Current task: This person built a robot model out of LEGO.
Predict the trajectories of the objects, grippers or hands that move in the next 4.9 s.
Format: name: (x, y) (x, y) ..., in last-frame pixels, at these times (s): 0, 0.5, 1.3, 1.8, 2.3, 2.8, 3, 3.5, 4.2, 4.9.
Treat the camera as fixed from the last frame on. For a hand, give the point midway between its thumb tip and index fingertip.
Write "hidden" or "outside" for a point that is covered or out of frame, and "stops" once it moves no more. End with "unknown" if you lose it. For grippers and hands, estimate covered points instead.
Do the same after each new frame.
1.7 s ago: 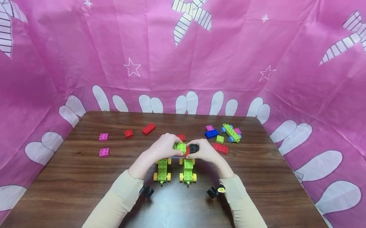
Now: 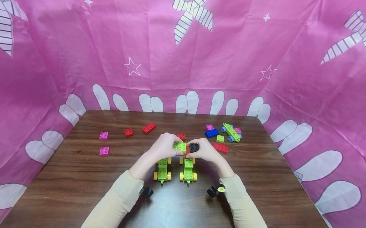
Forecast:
left hand: (187, 150) (187, 151) (186, 151) (182, 151) stops
right hand: (189, 152) (189, 152) (189, 152) (187, 148) (181, 148) stops

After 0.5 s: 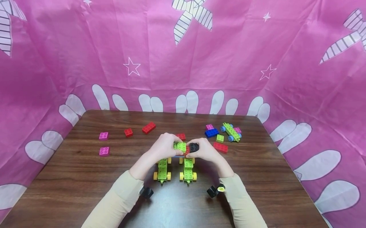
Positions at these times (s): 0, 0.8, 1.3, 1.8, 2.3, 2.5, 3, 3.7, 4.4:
right hand: (189, 152) (189, 151) (187, 148) (181, 148) stops

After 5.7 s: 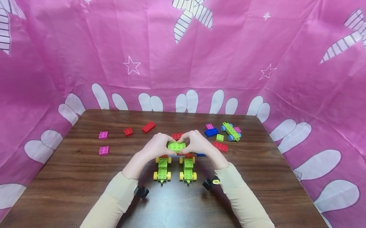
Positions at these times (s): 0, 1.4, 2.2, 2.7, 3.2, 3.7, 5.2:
blue rectangular brick: (202, 155) (202, 155) (202, 155) (204, 151) (204, 151) (204, 149) (179, 138)
left hand: (180, 151) (175, 148) (174, 149) stops
right hand: (181, 149) (204, 135) (207, 150) (205, 153) (205, 153) (205, 149) (179, 139)

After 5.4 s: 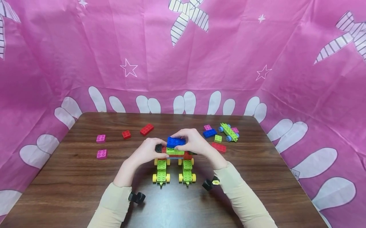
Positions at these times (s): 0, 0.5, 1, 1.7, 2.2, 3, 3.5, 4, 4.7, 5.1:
right hand: (175, 144) (175, 146) (175, 147) (175, 148) (175, 148) (175, 147) (175, 147) (175, 147) (200, 124) (212, 125)

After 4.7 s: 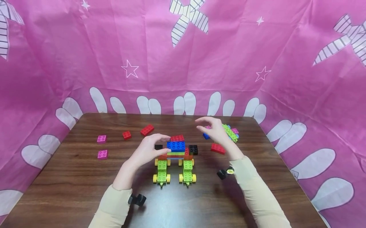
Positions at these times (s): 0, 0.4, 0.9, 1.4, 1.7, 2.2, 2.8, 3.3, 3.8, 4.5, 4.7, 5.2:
blue rectangular brick: (207, 136) (207, 136) (207, 136) (209, 134) (208, 134) (207, 135) (204, 136) (200, 137) (200, 138) (199, 138) (199, 138) (198, 134)
right hand: (200, 125) (212, 126) (214, 131) (213, 133) (212, 133) (211, 135) (207, 137) (204, 138) (203, 138) (202, 140) (202, 140) (200, 136)

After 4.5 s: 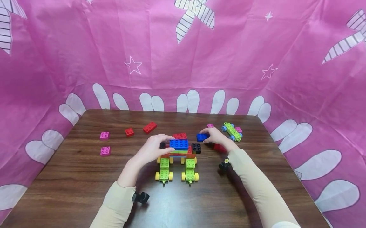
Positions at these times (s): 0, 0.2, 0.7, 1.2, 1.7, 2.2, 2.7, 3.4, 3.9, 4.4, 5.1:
blue rectangular brick: (203, 137) (203, 137) (202, 133) (194, 128) (185, 133) (181, 139) stops
right hand: (205, 138) (205, 138) (203, 134) (194, 129) (184, 134) (179, 140) (179, 142) stops

